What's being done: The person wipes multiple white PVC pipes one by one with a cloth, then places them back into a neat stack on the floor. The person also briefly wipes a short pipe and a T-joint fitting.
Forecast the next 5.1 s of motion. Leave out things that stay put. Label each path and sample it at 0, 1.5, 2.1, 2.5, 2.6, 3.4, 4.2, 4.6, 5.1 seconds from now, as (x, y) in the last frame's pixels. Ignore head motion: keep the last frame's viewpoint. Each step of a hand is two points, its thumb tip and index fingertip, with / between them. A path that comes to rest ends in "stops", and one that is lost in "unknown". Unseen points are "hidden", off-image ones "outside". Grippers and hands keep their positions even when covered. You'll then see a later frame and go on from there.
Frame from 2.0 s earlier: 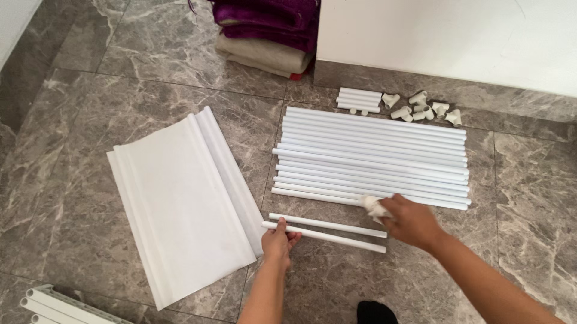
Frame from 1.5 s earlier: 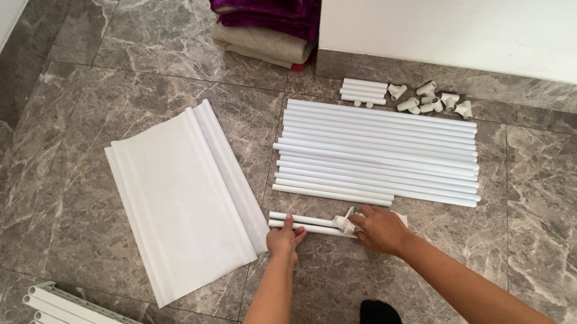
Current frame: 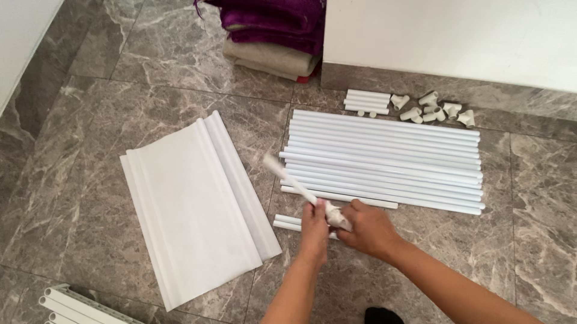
white wiping cloth: (335, 216) (326, 193) (384, 202) (346, 230) (346, 231) (350, 216) (334, 217) (359, 161) (364, 161)
medium-length white pipe: (311, 198) (329, 194) (300, 206) (324, 224) (324, 224) (329, 229) (337, 231) stops
medium-length white pipe: (340, 197) (340, 197) (340, 197) (340, 197) (340, 197) (340, 197) (309, 194) (352, 188) (352, 220)
left hand: (319, 203)/(326, 203) (302, 176)/(316, 184) (253, 190)/(265, 199) (283, 202)/(293, 211) (285, 203)/(295, 211) (309, 244)/(316, 222) (315, 196)/(321, 199) (345, 209)/(345, 212) (348, 214)/(355, 234)
right hand: (340, 232)/(347, 219) (328, 213)/(335, 197) (385, 215)/(389, 204) (355, 240)/(349, 229) (356, 243)/(349, 228) (358, 227)/(356, 212) (340, 230)/(339, 212) (359, 158)/(353, 165) (372, 139)/(359, 155)

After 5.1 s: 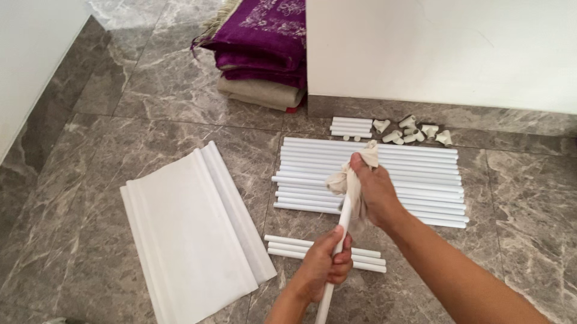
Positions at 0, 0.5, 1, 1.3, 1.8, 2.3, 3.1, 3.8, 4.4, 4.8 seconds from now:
white wiping cloth: (350, 178) (337, 191) (318, 218) (352, 234) (342, 235) (349, 244) (390, 242) (406, 275) (401, 272) (383, 225)
medium-length white pipe: (326, 260) (326, 260) (326, 260) (326, 260) (326, 260) (326, 260) (326, 260) (326, 260) (341, 256) (329, 257)
medium-length white pipe: (326, 254) (326, 254) (326, 254) (326, 254) (326, 254) (326, 254) (326, 254) (326, 254) (341, 249) (330, 250)
medium-length white pipe: (323, 246) (323, 246) (323, 246) (323, 246) (323, 246) (323, 246) (323, 246) (323, 246) (341, 242) (330, 244)
medium-length white pipe: (341, 234) (334, 234) (325, 217) (292, 217) (312, 227) (326, 237) (335, 227) (340, 236) (341, 237) (330, 238)
left hand: (337, 229)/(344, 248) (329, 222)/(337, 242) (289, 191)/(299, 197) (237, 198)/(248, 201) (270, 215)/(280, 223) (271, 247)/(265, 223) (289, 255)/(296, 219) (286, 260)/(298, 230) (288, 264)/(299, 230) (297, 249)/(301, 222)
right hand: (356, 158)/(345, 173) (337, 179)/(332, 192) (325, 232)/(328, 218) (364, 238)/(359, 233) (350, 246)/(338, 228) (356, 248)/(346, 234) (394, 250)/(384, 230) (392, 258)/(392, 240) (387, 249)/(386, 238) (396, 232)/(390, 216)

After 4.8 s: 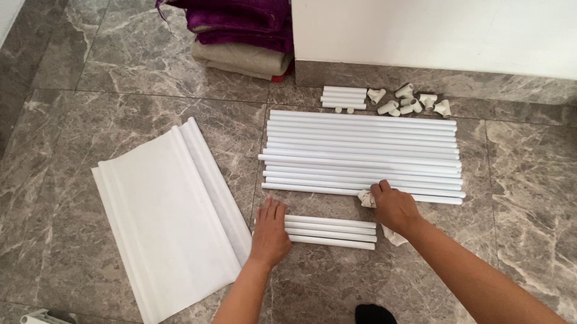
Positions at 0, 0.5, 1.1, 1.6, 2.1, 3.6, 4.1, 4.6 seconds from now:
white wiping cloth: (370, 202) (339, 198) (333, 144) (360, 140) (338, 121) (326, 208) (331, 214) (338, 187)
long white pipe: (362, 193) (317, 185) (340, 155) (339, 184) (352, 141) (346, 206) (353, 211) (354, 211)
left hand: (280, 231)/(284, 203) (314, 194)/(314, 190) (328, 191)/(326, 186) (326, 196)/(327, 223) (323, 170)/(331, 178) (252, 186)/(268, 196) (234, 209)/(245, 207) (244, 200)/(246, 200)
right hand: (383, 208)/(377, 191) (346, 212)/(344, 193) (331, 151)/(341, 135) (372, 121)/(367, 117) (328, 129)/(334, 115) (336, 211)/(330, 195) (344, 216)/(336, 203) (347, 195)/(346, 178)

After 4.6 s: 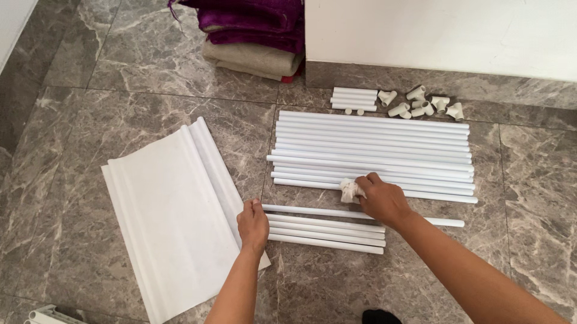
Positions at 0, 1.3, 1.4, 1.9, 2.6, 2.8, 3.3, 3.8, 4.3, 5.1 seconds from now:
white wiping cloth: (350, 190) (392, 109) (425, 93) (367, 126) (358, 195) (398, 164) (378, 201) (375, 212) (373, 213) (395, 196)
long white pipe: (375, 190) (382, 168) (387, 175) (384, 163) (257, 168) (249, 176) (370, 194) (372, 205) (373, 207) (365, 208)
left hand: (255, 201)/(257, 202) (348, 205)/(350, 208) (343, 212)/(345, 218) (326, 173)/(329, 181) (190, 145)/(200, 150) (193, 157)/(203, 163) (315, 205)/(311, 203) (330, 229)/(324, 215) (332, 229)/(325, 212) (268, 206)/(255, 194)
right hand: (359, 198)/(358, 182) (386, 99)/(388, 97) (428, 77)/(426, 79) (354, 136)/(354, 125) (363, 200)/(362, 188) (395, 179)/(398, 155) (380, 209)/(380, 195) (380, 221)/(378, 206) (380, 219)/(376, 205) (397, 204)/(396, 190)

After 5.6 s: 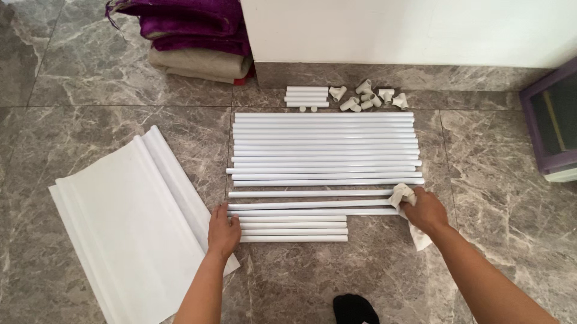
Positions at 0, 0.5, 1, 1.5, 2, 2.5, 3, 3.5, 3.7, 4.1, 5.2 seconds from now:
white wiping cloth: (404, 200) (386, 194) (342, 201) (303, 191) (327, 122) (305, 147) (300, 129) (333, 190) (354, 179) (326, 185) (329, 207)
long white pipe: (326, 193) (326, 193) (326, 197) (263, 173) (319, 180) (309, 190) (323, 130) (264, 182) (266, 178) (270, 193) (321, 204)
left hand: (235, 216)/(225, 202) (234, 216)/(223, 205) (231, 215)/(220, 202) (280, 171)/(289, 168) (303, 202)/(294, 212) (299, 196)/(297, 225) (259, 156)/(265, 148) (162, 154)/(179, 163) (157, 165)/(174, 172) (181, 173)/(193, 180) (282, 219)/(277, 196)
right hand: (400, 204)/(412, 194) (385, 201)/(396, 190) (351, 206)/(349, 194) (306, 202)/(306, 185) (335, 114)/(326, 117) (317, 133)/(306, 134) (301, 135)/(302, 114) (343, 197)/(335, 180) (367, 180)/(357, 164) (338, 192)/(332, 174) (339, 211)/(327, 196)

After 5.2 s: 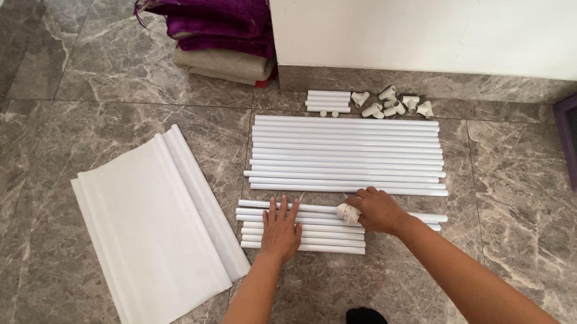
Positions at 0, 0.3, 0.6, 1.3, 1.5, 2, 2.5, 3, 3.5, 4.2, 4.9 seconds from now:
white wiping cloth: (348, 213) (362, 185) (352, 196) (353, 197) (354, 199) (328, 171) (350, 165) (397, 123) (309, 187) (326, 191) (350, 202)
long white pipe: (349, 189) (349, 189) (351, 189) (352, 189) (355, 192) (301, 141) (353, 165) (353, 174) (293, 167) (257, 180) (352, 200)
left hand: (299, 223)/(295, 199) (301, 225)/(295, 201) (302, 225)/(295, 201) (310, 216)/(303, 200) (311, 217)/(306, 203) (319, 182)/(337, 182) (316, 194)/(315, 204) (290, 215)/(292, 238) (284, 164)/(289, 166) (246, 168)/(250, 173) (247, 216)/(248, 205)
right hand: (358, 218)/(346, 202) (367, 197)/(366, 178) (364, 200)/(361, 185) (368, 197)/(362, 186) (369, 196)/(364, 189) (326, 186)/(331, 169) (347, 150)/(342, 151) (396, 110)/(387, 115) (318, 198)/(320, 183) (337, 204)/(328, 182) (360, 210)/(352, 193)

